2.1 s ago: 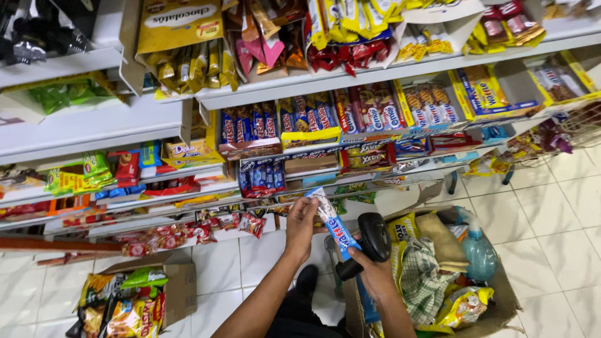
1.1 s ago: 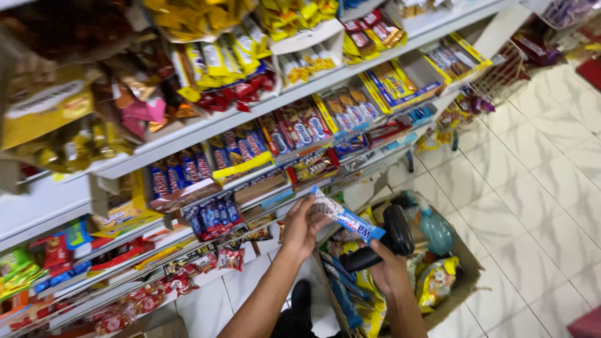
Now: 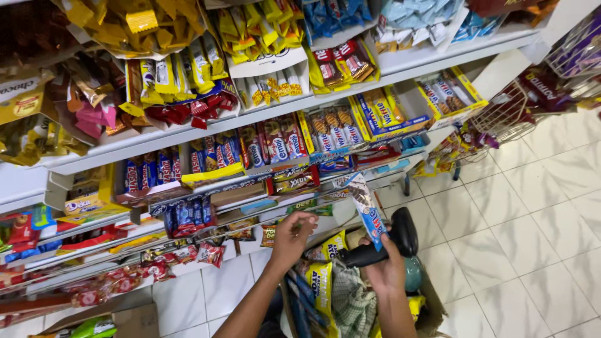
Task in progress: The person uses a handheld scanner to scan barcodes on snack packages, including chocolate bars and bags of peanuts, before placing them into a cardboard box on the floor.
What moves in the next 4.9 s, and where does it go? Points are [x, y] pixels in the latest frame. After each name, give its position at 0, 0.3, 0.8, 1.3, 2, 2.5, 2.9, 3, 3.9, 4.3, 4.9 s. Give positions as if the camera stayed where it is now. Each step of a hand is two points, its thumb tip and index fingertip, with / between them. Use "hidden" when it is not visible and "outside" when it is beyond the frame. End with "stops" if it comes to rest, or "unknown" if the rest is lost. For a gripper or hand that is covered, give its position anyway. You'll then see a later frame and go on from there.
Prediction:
black handheld barcode scanner: [400, 237] [372, 229] [328, 228] [310, 223] [271, 216] [277, 233] [294, 277] [301, 278] [335, 291] [311, 282] [365, 304]
blue Waffle wafer bar: [368, 211] [326, 215] [287, 221] [273, 209] [235, 203] [243, 219] [253, 277] [262, 279] [278, 292] [278, 291] [303, 302]
left hand: [313, 220]/[316, 217] [322, 216]/[317, 215] [253, 229]/[255, 218] [223, 204]/[210, 180] [166, 211]/[145, 187] [193, 237]/[188, 224] [243, 264]/[252, 254] [249, 267]/[257, 256] [285, 280]/[293, 275] [286, 282]/[292, 277] [315, 297]/[319, 287]
right hand: [384, 237]/[386, 228] [351, 238]/[362, 222] [309, 242]/[314, 226] [291, 231]/[300, 218] [252, 224]/[260, 213] [259, 244]/[271, 226] [279, 295]/[287, 274] [286, 294]/[291, 277] [321, 307]/[332, 302] [317, 297]/[322, 283] [346, 316]/[351, 309]

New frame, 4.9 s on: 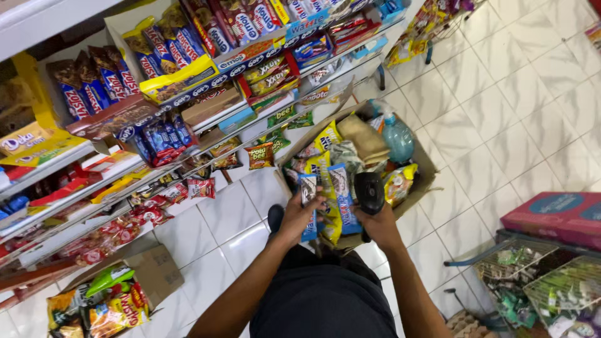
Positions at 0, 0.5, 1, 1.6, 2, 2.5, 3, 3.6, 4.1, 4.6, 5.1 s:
black handheld barcode scanner: [368, 193] [391, 202] [402, 203] [390, 205] [379, 208] [380, 185] [403, 185] [401, 185] [379, 189] [465, 174] [500, 151]
blue Waffle wafer bar: [308, 207] [348, 218] [355, 213] [336, 213] [332, 224] [348, 231] [358, 236] [324, 228] [296, 225] [385, 196] [470, 170]
blue Waffle wafer bar: [344, 199] [365, 206] [366, 204] [348, 203] [344, 209] [359, 211] [370, 214] [356, 218] [336, 212] [423, 190] [460, 158]
left hand: [320, 199]/[321, 191] [367, 208]/[360, 200] [370, 206]/[363, 198] [347, 207]/[345, 198] [344, 220]/[339, 209] [373, 232]/[354, 210] [377, 234]/[366, 212] [343, 237]/[338, 211] [306, 210]/[308, 208] [385, 177]/[392, 178] [462, 147]/[453, 136]
right hand: [352, 208]/[355, 202] [374, 217]/[376, 206] [383, 217]/[381, 208] [387, 232]/[386, 215] [385, 235]/[382, 216] [363, 202]/[365, 191] [388, 198]/[391, 186] [383, 196]/[387, 188] [367, 208]/[368, 191] [451, 191]/[451, 178] [489, 165]/[486, 157]

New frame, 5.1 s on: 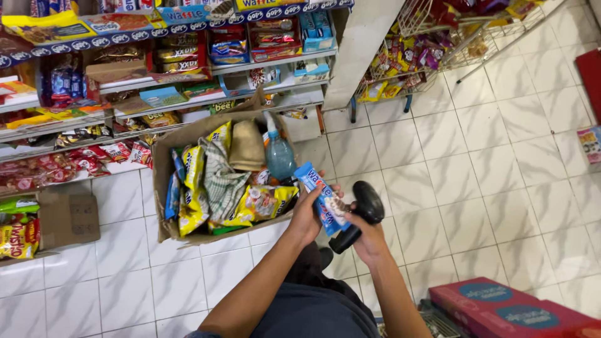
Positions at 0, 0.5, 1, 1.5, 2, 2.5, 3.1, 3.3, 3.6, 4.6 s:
black handheld barcode scanner: [366, 206] [379, 158] [375, 124] [397, 95] [393, 99] [372, 100] [350, 100] [349, 104] [351, 104] [318, 145]
blue Waffle wafer bar: [322, 212] [336, 179] [349, 147] [361, 116] [363, 114] [346, 107] hidden hidden hidden [288, 164]
blue Waffle wafer bar: [321, 197] [333, 159] [347, 124] [377, 105] [374, 110] [355, 107] [335, 105] [335, 108] [336, 109] [300, 162]
left hand: [319, 185]/[323, 172] [343, 148]/[338, 143] [354, 123]/[347, 117] [357, 111]/[356, 106] [364, 107]/[354, 102] [351, 105]/[340, 99] [310, 105]/[302, 86] [311, 106]/[306, 85] [310, 102]/[307, 91] [306, 160]/[298, 153]
right hand: [349, 216]/[354, 206] [362, 170]/[362, 163] [364, 144]/[362, 137] [386, 117]/[384, 105] [383, 120]/[382, 110] [359, 117]/[357, 109] [337, 112]/[338, 106] [336, 114]/[338, 109] [338, 115]/[338, 109] [317, 166]/[311, 155]

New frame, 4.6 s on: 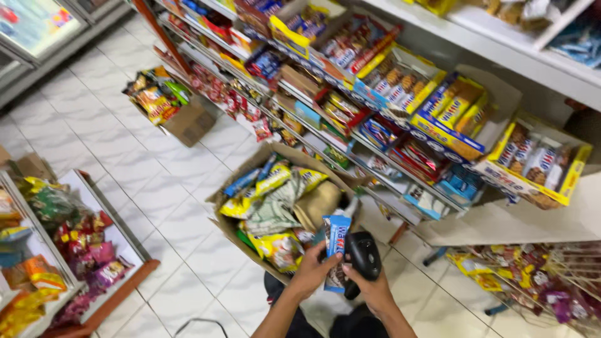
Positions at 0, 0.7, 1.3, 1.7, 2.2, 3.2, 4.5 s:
black handheld barcode scanner: [363, 255] [292, 215] [293, 200] [256, 185] [284, 204] [291, 223] [266, 181]
blue Waffle wafer bar: [328, 244] [268, 214] hidden hidden hidden hidden hidden
blue Waffle wafer bar: [337, 252] [259, 208] [258, 193] [236, 174] [277, 191] hidden hidden
yellow Garuda Kacang Atom peanut bag: [265, 186] [265, 186] [265, 186] [265, 186] [265, 186] [265, 186] [244, 162]
green and white checkered cloth: [279, 207] [279, 207] [279, 207] [279, 207] [279, 207] [279, 207] [260, 159]
left hand: [341, 257]/[342, 245] [261, 208]/[272, 202] [255, 195]/[261, 182] [229, 175]/[238, 168] [235, 176]/[246, 161] [276, 188]/[279, 178] [233, 158]/[230, 155]
right hand: [347, 269]/[351, 256] [272, 223]/[281, 213] [272, 208]/[280, 201] [234, 187]/[246, 187] [262, 195]/[273, 201] [273, 220]/[279, 221] [244, 176]/[265, 171]

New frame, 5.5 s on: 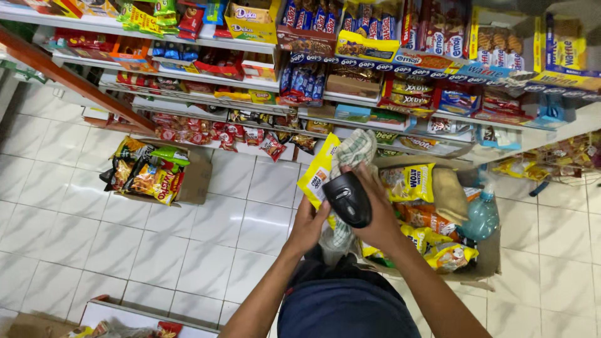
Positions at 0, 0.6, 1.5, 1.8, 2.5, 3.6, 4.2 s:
black handheld barcode scanner: [347, 199] [365, 213] [360, 205] [330, 188] [317, 225] [414, 242] [420, 243]
yellow Garuda Kacang Atom peanut bag: [322, 176] [311, 202] [310, 206] [246, 185] [297, 197] [373, 214] [380, 213]
green and white checkered cloth: [349, 183] [357, 208] [333, 253] [289, 226] [295, 223] [440, 233] [447, 232]
left hand: [328, 205]/[326, 187] [300, 208]/[297, 197] [289, 212]/[306, 204] [220, 200]/[233, 185] [295, 216]/[291, 196] [369, 221]/[371, 204] [377, 232]/[379, 204]
right hand: [345, 212]/[351, 169] [368, 231]/[367, 197] [342, 227]/[339, 201] [310, 207]/[313, 187] [309, 230]/[324, 205] [392, 245]/[401, 236] [401, 241]/[408, 230]

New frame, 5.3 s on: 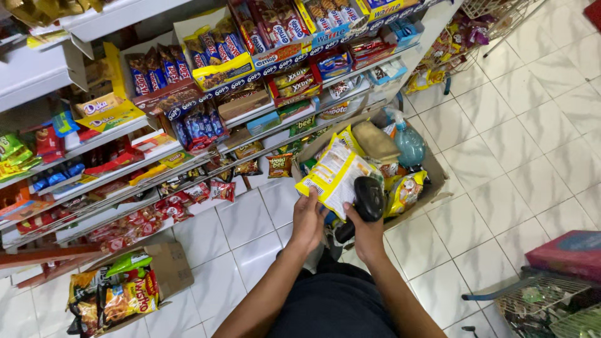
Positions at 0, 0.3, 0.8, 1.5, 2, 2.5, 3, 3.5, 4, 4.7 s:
black handheld barcode scanner: [367, 200] [368, 208] [364, 213] [360, 202] [390, 160] [376, 148] [333, 136] [300, 98] outside outside
yellow Garuda Kacang Atom peanut bag: [335, 176] [331, 186] [325, 196] [335, 182] [356, 149] [330, 143] [271, 121] [241, 18] outside hidden
left hand: [311, 188]/[321, 184] [309, 182]/[312, 178] [314, 186]/[321, 196] [324, 176]/[332, 180] [360, 182]/[360, 162] [290, 154]/[279, 121] [234, 139]/[237, 109] [195, 58]/[186, 18] outside outside
right hand: [346, 207]/[354, 195] [351, 218]/[355, 212] [353, 231]/[358, 209] [367, 227]/[359, 196] [381, 159]/[380, 150] [353, 170]/[354, 148] [297, 155]/[317, 131] [265, 89]/[290, 51] outside outside

